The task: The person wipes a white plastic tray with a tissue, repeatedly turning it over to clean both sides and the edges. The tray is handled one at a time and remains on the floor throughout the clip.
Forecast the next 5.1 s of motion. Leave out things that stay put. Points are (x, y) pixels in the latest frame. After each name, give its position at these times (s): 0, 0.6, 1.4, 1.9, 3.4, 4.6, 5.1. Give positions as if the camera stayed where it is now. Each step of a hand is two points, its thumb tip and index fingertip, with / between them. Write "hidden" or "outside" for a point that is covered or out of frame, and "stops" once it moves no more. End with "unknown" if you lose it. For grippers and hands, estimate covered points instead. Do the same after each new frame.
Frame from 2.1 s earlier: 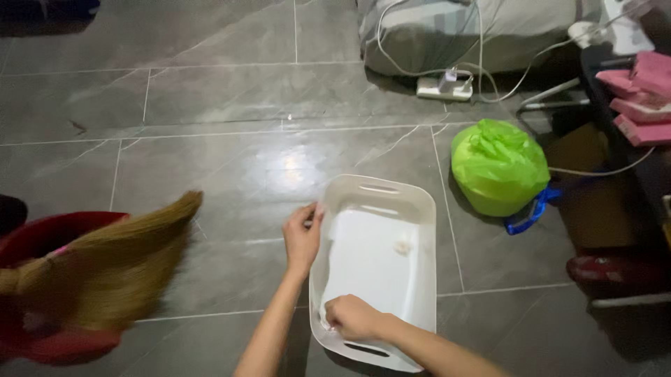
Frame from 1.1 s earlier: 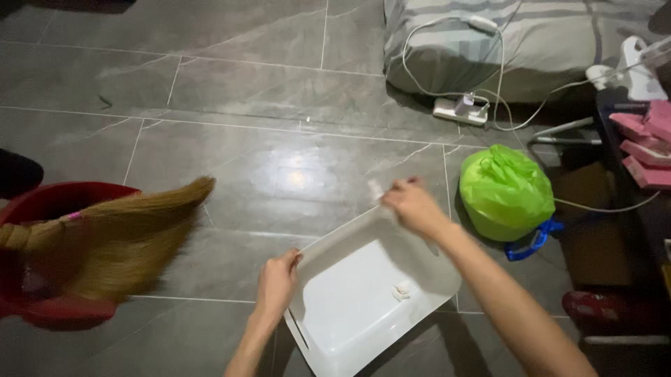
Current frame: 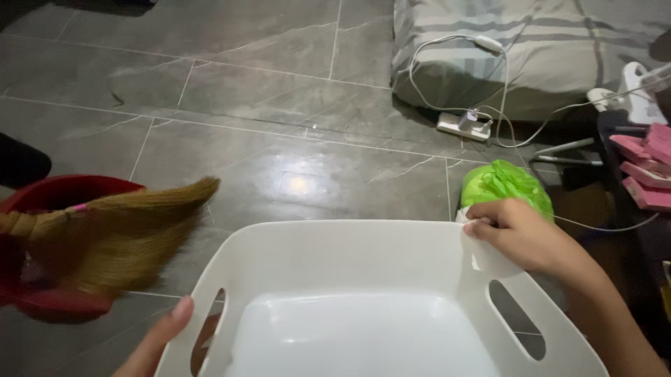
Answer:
white plastic tray: (372, 319) (268, 250) (317, 230) (352, 224) (376, 252) (380, 265) (383, 258)
white wiping tissue: (464, 218) (379, 281) (305, 342) (356, 268) (343, 288) (309, 282) (331, 298)
small crumpled tissue scrap: (347, 303) (283, 241) (335, 233) (353, 238) hidden hidden (384, 284)
left hand: (183, 285)/(198, 296) (198, 244)/(146, 213) (279, 289)/(230, 251) (280, 248)/(248, 238) (311, 322)/(312, 313) (299, 260)/(308, 258) (307, 264)/(304, 262)
right hand: (466, 229)/(466, 225) (369, 284)/(369, 276) (318, 325)/(319, 322) (353, 269)/(357, 266) (351, 284)/(345, 286) (311, 290)/(306, 284) (340, 298)/(328, 295)

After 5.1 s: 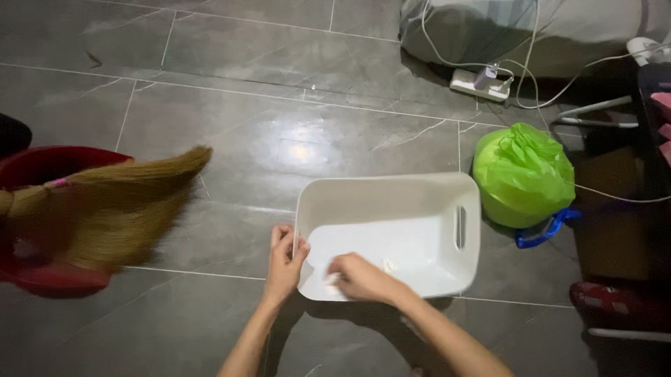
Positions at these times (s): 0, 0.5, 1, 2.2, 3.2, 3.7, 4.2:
white plastic tray: (388, 237) (390, 243) (394, 256) (388, 258) (399, 259) (394, 262) (394, 255)
white wiping tissue: (331, 280) (356, 272) (337, 296) (386, 307) (410, 289) (373, 289) (366, 278)
small crumpled tissue scrap: (389, 265) (392, 259) (390, 275) (390, 277) (397, 279) hidden hidden
left hand: (306, 243)/(303, 241) (313, 299)/(314, 253) (318, 298)/(313, 245) (317, 295)/(311, 250) (320, 302)/(318, 252) (322, 300)/(314, 257) (317, 303)/(317, 256)
right hand: (341, 280)/(329, 277) (363, 273)/(357, 269) (359, 287)/(341, 281) (389, 305)/(381, 299) (405, 303)/(388, 291) (381, 290)/(366, 282) (369, 282)/(356, 270)

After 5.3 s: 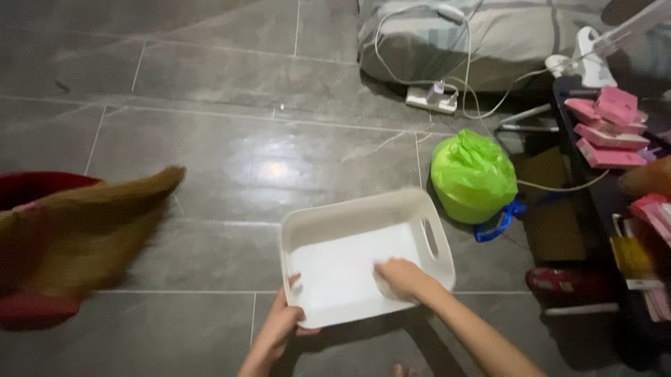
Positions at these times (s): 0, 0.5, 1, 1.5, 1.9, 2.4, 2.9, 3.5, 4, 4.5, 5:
white plastic tray: (366, 258) (355, 269) (357, 274) (357, 270) (366, 269) (367, 263) (370, 265) (370, 256) (363, 255) (375, 264) (385, 320)
white wiping tissue: (381, 279) (370, 237) (368, 238) (369, 251) (369, 262) (369, 276) (375, 244) (381, 211) (311, 295) hidden hidden
left hand: (301, 310)/(295, 270) (279, 269)/(281, 220) (274, 279)/(269, 240) (274, 273)/(272, 246) (283, 273)/(287, 249) (286, 274)/(286, 247) (286, 272)/(286, 247) (289, 271)/(291, 243) (285, 263)/(279, 244) (297, 270)/(296, 247) (293, 286)/(299, 242)
right hand: (383, 278)/(383, 276) (372, 249)/(371, 246) (374, 249)/(372, 241) (364, 249)/(364, 246) (332, 264)/(330, 261) (377, 292)/(371, 278) (335, 275)/(334, 277) (383, 226)/(380, 220) (317, 296)/(309, 294) (407, 246)/(404, 240) (437, 293)/(424, 281)

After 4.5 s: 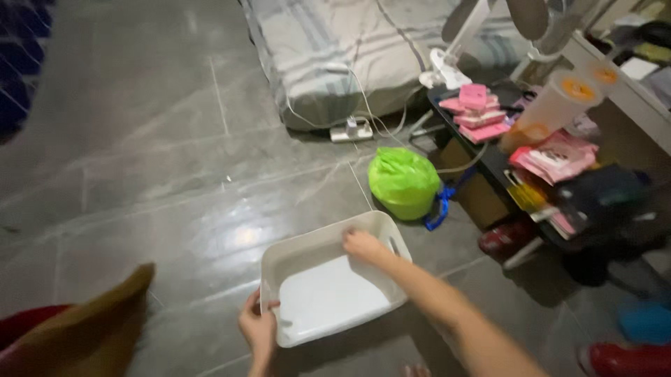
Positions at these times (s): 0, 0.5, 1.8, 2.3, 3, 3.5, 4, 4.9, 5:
white plastic tray: (334, 278) (351, 316) (308, 307) (296, 245) (290, 241) (294, 234) (290, 234) (301, 239) (299, 242)
white wiping tissue: hidden hidden (357, 285) (300, 328) (283, 271) (275, 294) (276, 284) (286, 301) (295, 293)
left hand: (268, 309)/(262, 289) (266, 321)/(260, 281) (215, 234)/(210, 231) (292, 316)/(264, 262) (240, 291)/(221, 272) (238, 296)/(223, 285) (247, 292)/(240, 294) (261, 305)/(254, 301) (257, 308)/(254, 302)
right hand: (363, 255)/(359, 251) (382, 276)/(370, 271) (350, 292)/(351, 284) (297, 329)/(293, 315) (279, 276)/(276, 271) (283, 295)/(273, 294) (284, 285)/(276, 281) (290, 300)/(285, 296) (299, 295)/(295, 290)

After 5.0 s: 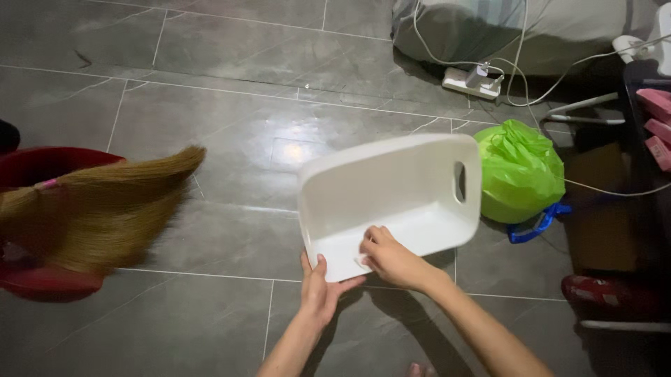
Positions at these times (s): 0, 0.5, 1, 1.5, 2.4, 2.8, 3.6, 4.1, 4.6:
white plastic tray: (388, 203) (407, 225) (388, 212) (387, 221) (394, 237) (398, 234) (408, 247) (401, 240) (406, 240)
white wiping tissue: (363, 261) (339, 277) (346, 284) (330, 294) hidden hidden (325, 267) (358, 267) (344, 272)
left hand: (317, 256)/(313, 244) (316, 261)/(330, 257) (314, 267)/(333, 263) (309, 272)/(328, 266) (308, 274)/(324, 268) (310, 270)/(331, 264) (308, 268)/(328, 264) (303, 265)/(324, 260) (306, 262)/(326, 259)
right hand: (366, 265)/(363, 257) (349, 282)/(343, 269) (362, 293)/(348, 284) (346, 299)/(335, 288) (368, 265)/(362, 264) (426, 247)/(428, 246) (325, 272)/(319, 266) (361, 265)/(354, 263) (351, 278)/(341, 270)

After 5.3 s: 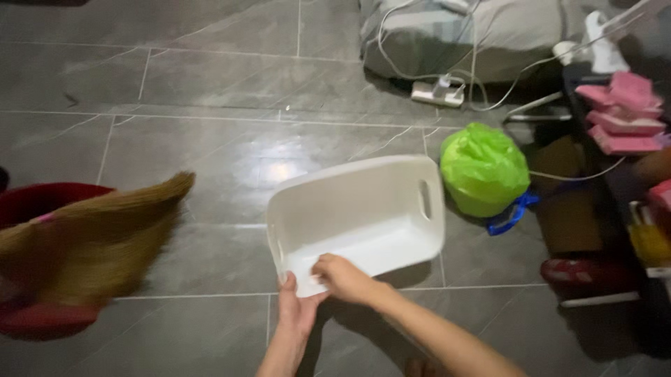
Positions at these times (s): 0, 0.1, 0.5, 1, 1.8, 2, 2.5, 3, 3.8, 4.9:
white plastic tray: (355, 222) (354, 222) (359, 223) (351, 242) (359, 246) (360, 246) (359, 260) (357, 259) (363, 263) (368, 255)
white wiping tissue: (317, 279) (357, 260) (329, 259) (343, 234) (317, 263) (319, 244) (327, 290) (320, 262) (308, 215) (311, 208)
left hand: (286, 269)/(297, 258) (283, 269)/(296, 258) (291, 264)/(306, 263) (269, 265)/(264, 236) (269, 243)/(274, 213) (271, 243)/(276, 212) (275, 240)/(278, 211) (274, 256)/(285, 214) (273, 254)/(285, 208) (282, 252)/(286, 212)
right hand: (330, 277)/(322, 271) (370, 265)/(362, 263) (335, 264)/(331, 264) (346, 237)/(343, 235) (330, 251)/(321, 248) (329, 248)/(322, 242) (335, 276)/(332, 275) (302, 236)/(299, 232) (309, 210)/(309, 205) (302, 202)/(304, 204)

